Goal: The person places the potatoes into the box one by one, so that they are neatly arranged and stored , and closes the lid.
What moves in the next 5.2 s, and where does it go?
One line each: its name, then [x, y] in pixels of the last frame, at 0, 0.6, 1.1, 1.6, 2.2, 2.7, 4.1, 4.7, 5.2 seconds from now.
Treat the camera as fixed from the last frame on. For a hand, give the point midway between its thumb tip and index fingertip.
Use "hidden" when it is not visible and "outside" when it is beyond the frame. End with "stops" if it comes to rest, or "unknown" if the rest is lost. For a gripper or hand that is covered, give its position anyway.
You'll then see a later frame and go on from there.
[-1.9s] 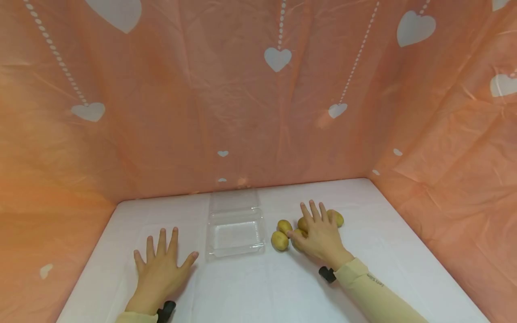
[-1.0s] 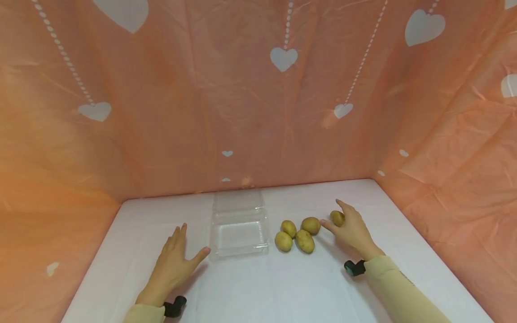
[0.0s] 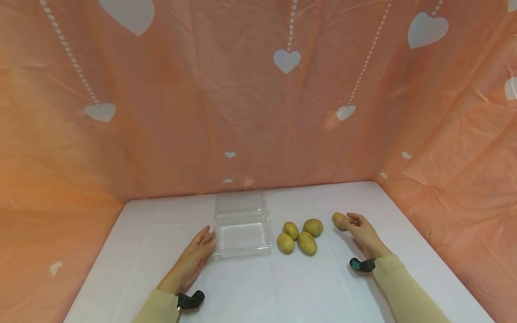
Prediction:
small yellow potato: [340, 221] [341, 220] [341, 221] [339, 220] [322, 210] [287, 210] [235, 224] [232, 233] [231, 232]
right hand: [340, 217] [341, 217] [340, 217] [338, 216] [319, 207] [284, 210] [233, 223] [231, 232] [231, 236]

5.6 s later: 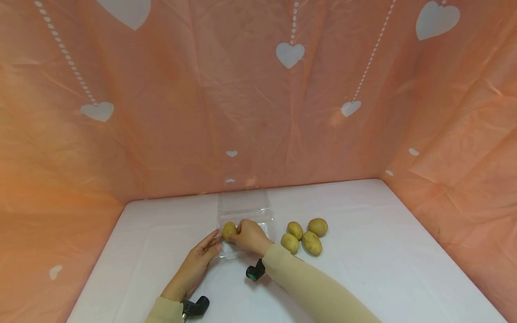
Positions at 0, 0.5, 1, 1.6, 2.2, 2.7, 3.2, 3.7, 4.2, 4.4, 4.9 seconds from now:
round brownish potato: [317, 227] [317, 227] [317, 227] [317, 227] [317, 227] [317, 227] [317, 226] [318, 225] [316, 207] [306, 203] [290, 206]
right hand: [230, 237] [237, 230] [276, 214] [305, 212] [318, 218] [315, 224] [314, 225] [316, 222] [313, 204] [303, 202] [286, 204]

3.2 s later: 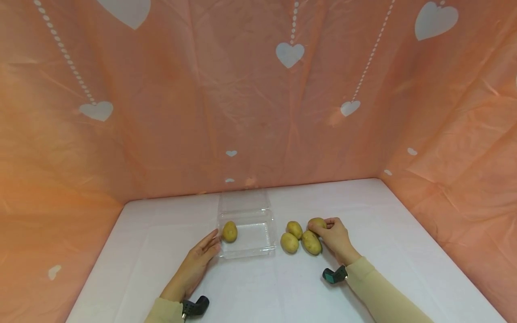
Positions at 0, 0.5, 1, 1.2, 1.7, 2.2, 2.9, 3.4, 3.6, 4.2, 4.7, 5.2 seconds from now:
round brownish potato: [317, 225] [318, 224] [315, 206] [305, 203] [290, 206] [270, 212] [251, 225] [247, 230] stops
right hand: [313, 224] [316, 222] [313, 204] [303, 201] [286, 204] [267, 212] [247, 225] [242, 229] [242, 231] [240, 230] [242, 228] [260, 221]

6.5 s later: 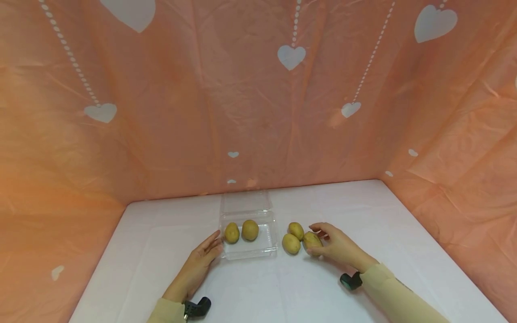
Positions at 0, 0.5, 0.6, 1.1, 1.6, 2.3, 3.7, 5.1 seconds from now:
large oblong yellow potato: [313, 242] [313, 242] [313, 242] [313, 244] [313, 244] [312, 244] [280, 220] [261, 225]
right hand: [305, 240] [306, 244] [306, 244] [306, 244] [309, 245] [307, 244] [274, 221] [257, 227]

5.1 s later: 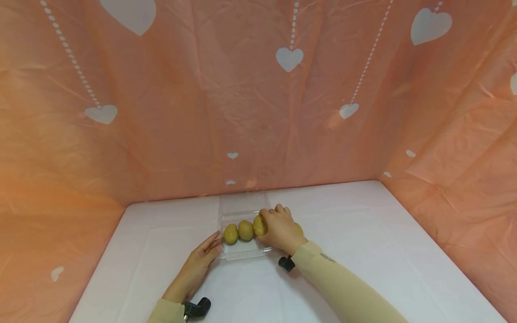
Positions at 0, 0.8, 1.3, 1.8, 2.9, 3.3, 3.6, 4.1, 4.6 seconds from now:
right hand: [256, 227] [257, 231] [268, 216] [289, 221] [291, 228] [293, 232] [293, 233] [292, 232] [294, 226]

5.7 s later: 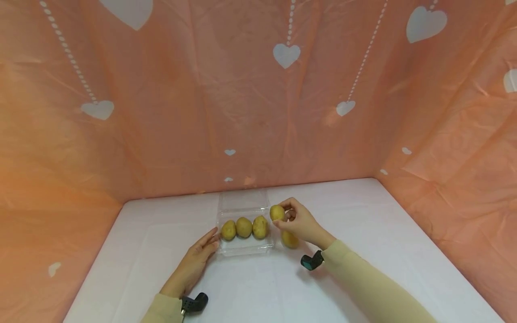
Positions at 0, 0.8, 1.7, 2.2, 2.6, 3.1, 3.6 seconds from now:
small oval yellow potato: [277, 214] [245, 235] [234, 243] [229, 244] stops
right hand: [274, 216] [238, 237] [234, 245] [231, 244] [243, 228] [272, 223] [289, 234]

